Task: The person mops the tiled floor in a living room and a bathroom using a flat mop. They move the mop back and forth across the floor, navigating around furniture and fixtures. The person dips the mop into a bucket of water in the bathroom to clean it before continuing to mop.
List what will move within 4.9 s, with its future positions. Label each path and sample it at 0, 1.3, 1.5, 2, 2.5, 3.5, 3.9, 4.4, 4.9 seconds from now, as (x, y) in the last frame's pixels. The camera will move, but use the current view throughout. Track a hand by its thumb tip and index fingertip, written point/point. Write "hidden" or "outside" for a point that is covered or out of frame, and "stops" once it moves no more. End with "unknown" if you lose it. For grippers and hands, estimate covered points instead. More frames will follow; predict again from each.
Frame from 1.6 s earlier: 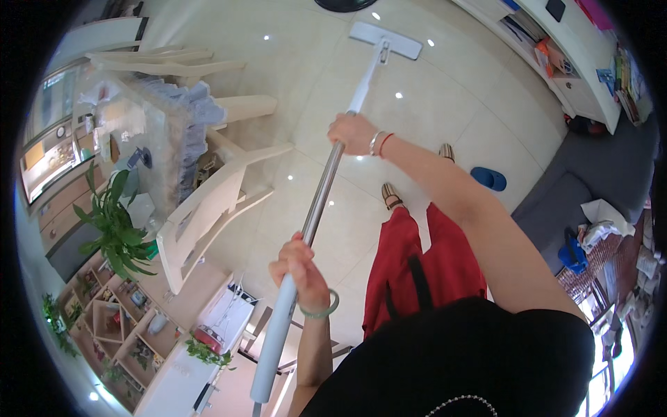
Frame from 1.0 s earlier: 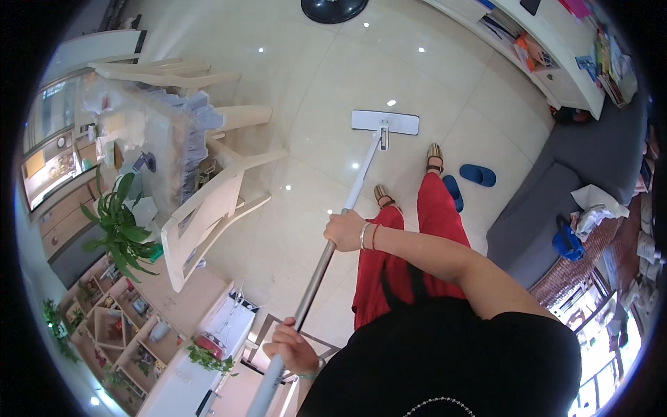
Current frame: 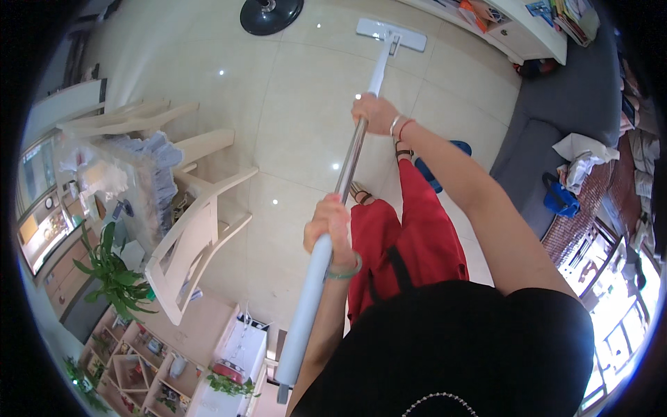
white flat mop with metal pole: (357, 141) (435, 101) (455, 103) (492, 135) (495, 173) (317, 239) (387, 198) (517, 114) (514, 134)
left hand: (336, 218)/(335, 228) (415, 140)/(412, 155) (447, 138)/(443, 152) (504, 176)/(499, 181) (500, 223)/(496, 230) (262, 342)/(263, 346) (337, 342)/(335, 345) (546, 149)/(541, 157) (537, 170)/(532, 178)
right hand: (362, 121)/(357, 120) (423, 96)/(423, 96) (440, 97)/(440, 98) (474, 121)/(476, 120) (476, 157)/(479, 158) (313, 218)/(314, 218) (370, 182)/(370, 180) (492, 101)/(492, 101) (485, 121)/(488, 118)

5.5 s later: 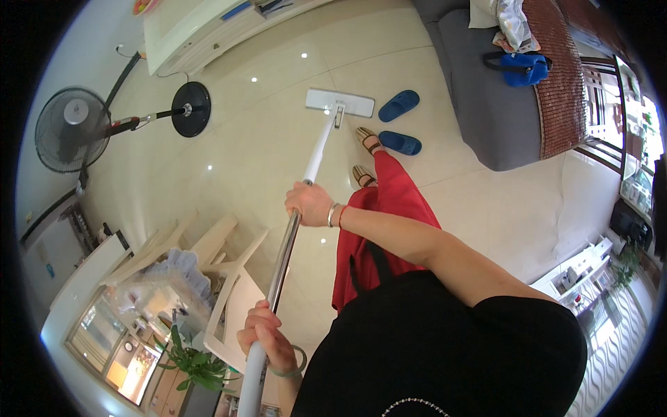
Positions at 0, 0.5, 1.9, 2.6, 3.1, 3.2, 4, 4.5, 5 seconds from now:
white flat mop with metal pole: (292, 229) (291, 268) (334, 246) (323, 241) (313, 236) (319, 210) (453, 167) (495, 174) (447, 240)
left hand: (263, 326)/(266, 334) (268, 356)/(274, 359) (339, 340)/(342, 344) (318, 334)/(323, 340) (287, 374)/(310, 366) (296, 342)/(320, 339) (498, 248)/(499, 254) (538, 243)/(536, 254) (455, 319)/(453, 329)
right hand: (296, 215)/(297, 214) (295, 247)/(297, 246) (331, 228)/(332, 228) (321, 224)/(326, 220) (317, 214)/(319, 210) (319, 191)/(320, 187) (421, 153)/(426, 147) (460, 155)/(465, 154) (423, 209)/(427, 209)

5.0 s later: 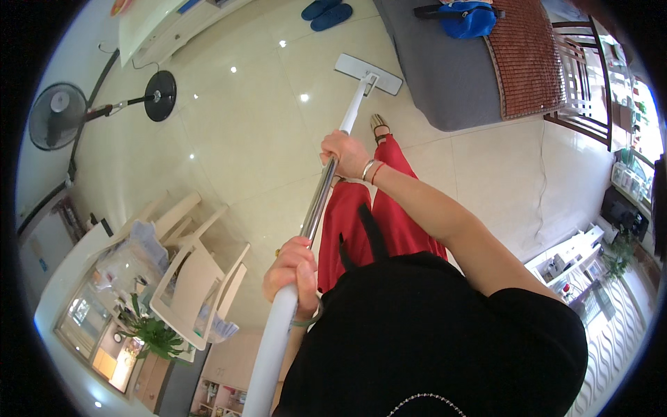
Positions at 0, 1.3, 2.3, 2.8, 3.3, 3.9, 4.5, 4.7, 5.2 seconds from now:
white flat mop with metal pole: (327, 177) (339, 174) (317, 262) (357, 264) (410, 235) (282, 255) (346, 254) (386, 243) (330, 233)
left hand: (302, 263)/(301, 277) (331, 263)/(331, 270) (297, 339)/(293, 346) (343, 348)/(327, 352) (404, 292)/(394, 300) (274, 345)/(266, 354) (353, 346)/(336, 351) (382, 317)/(367, 322) (307, 301)/(293, 307)
right hand: (326, 156)/(330, 156) (342, 155)/(341, 154) (315, 234)/(320, 233) (351, 228)/(359, 231) (402, 205)/(408, 208) (273, 231)/(278, 233) (339, 221)/(346, 223) (380, 210)/(387, 213) (339, 197)/(346, 203)

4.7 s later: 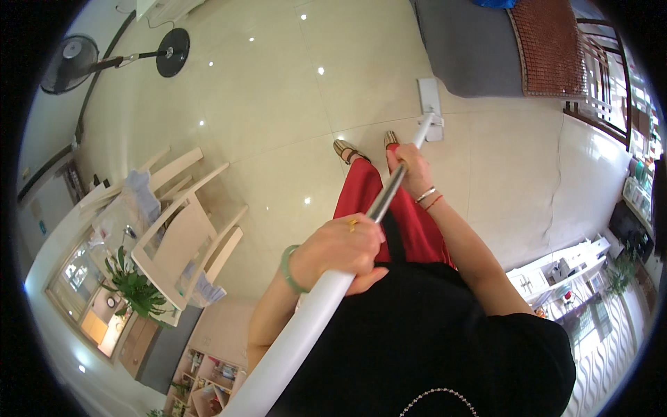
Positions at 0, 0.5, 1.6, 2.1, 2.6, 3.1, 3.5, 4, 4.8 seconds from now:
white flat mop with metal pole: (395, 181) (329, 161) (219, 142) (220, 158) (258, 270) (266, 281) (245, 235) (246, 195) (275, 302)
left hand: (383, 265)/(363, 267) (285, 227)/(265, 233) (194, 216)/(182, 231) (193, 230)/(198, 242) (246, 340)/(257, 344) (252, 353)/(264, 355) (231, 304)/(241, 309) (242, 253)/(242, 259) (262, 366)/(273, 367)
right hand: (391, 154)/(398, 160) (345, 137)/(352, 144) (242, 116)/(252, 115) (246, 136)/(246, 137) (277, 251)/(276, 252) (289, 262)/(287, 261) (267, 206)/(265, 208) (262, 162)/(260, 164) (295, 281)/(295, 278)

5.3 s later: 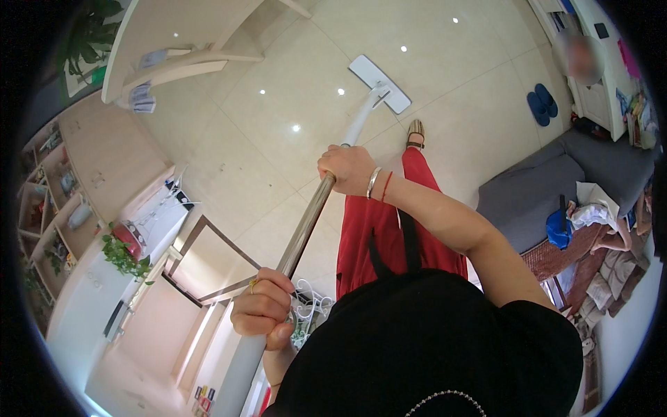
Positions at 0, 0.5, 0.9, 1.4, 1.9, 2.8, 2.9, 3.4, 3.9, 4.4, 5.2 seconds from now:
white flat mop with metal pole: (324, 192) (389, 132) (288, 194) (249, 234) (393, 121) (248, 196) (249, 212) (278, 212) (407, 93) (322, 187) (346, 193)
left hand: (291, 329)/(274, 324) (356, 202)/(346, 214) (243, 269)/(244, 276) (210, 317)/(212, 320) (370, 205)/(360, 211) (217, 278)/(222, 286) (219, 291)/(224, 297) (226, 294)/(233, 300) (374, 141)/(365, 151) (267, 257)/(261, 260) (270, 272)/(267, 273)
right hand: (330, 176)/(330, 177) (402, 112)/(400, 112) (309, 170)/(307, 171) (269, 217)/(270, 217) (396, 103)/(397, 104) (265, 177)/(264, 178) (265, 191)/(264, 191) (298, 194)/(299, 192) (417, 79)/(416, 78) (337, 165)/(334, 165) (352, 177)/(352, 175)

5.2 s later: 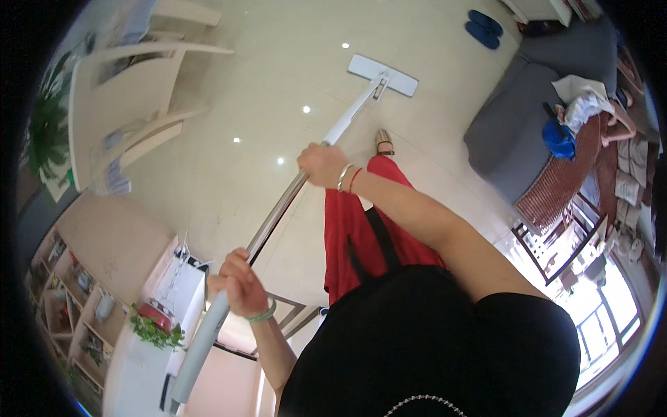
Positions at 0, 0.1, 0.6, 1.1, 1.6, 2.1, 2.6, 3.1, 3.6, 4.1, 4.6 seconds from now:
white flat mop with metal pole: (296, 186) (332, 156) (439, 120) (410, 177) (247, 248) (306, 253) (411, 228) (282, 261) (220, 293) (238, 276) (232, 238)
left hand: (230, 283)/(234, 287) (269, 241)/(267, 251) (428, 161)/(422, 171) (389, 239)/(380, 251) (212, 331)/(209, 336) (280, 345)/(271, 342) (397, 287)/(386, 293) (256, 325)/(247, 329) (223, 359)/(218, 364) (240, 350)/(234, 352) (219, 298)/(219, 307)
right hand: (309, 172)/(309, 170) (342, 143)/(340, 142) (433, 105)/(433, 107) (404, 152)/(405, 154) (253, 221)/(253, 222) (311, 224)/(310, 224) (413, 193)/(416, 196) (297, 220)/(301, 223) (224, 262)/(232, 263) (258, 241)/(257, 240) (254, 194)/(251, 197)

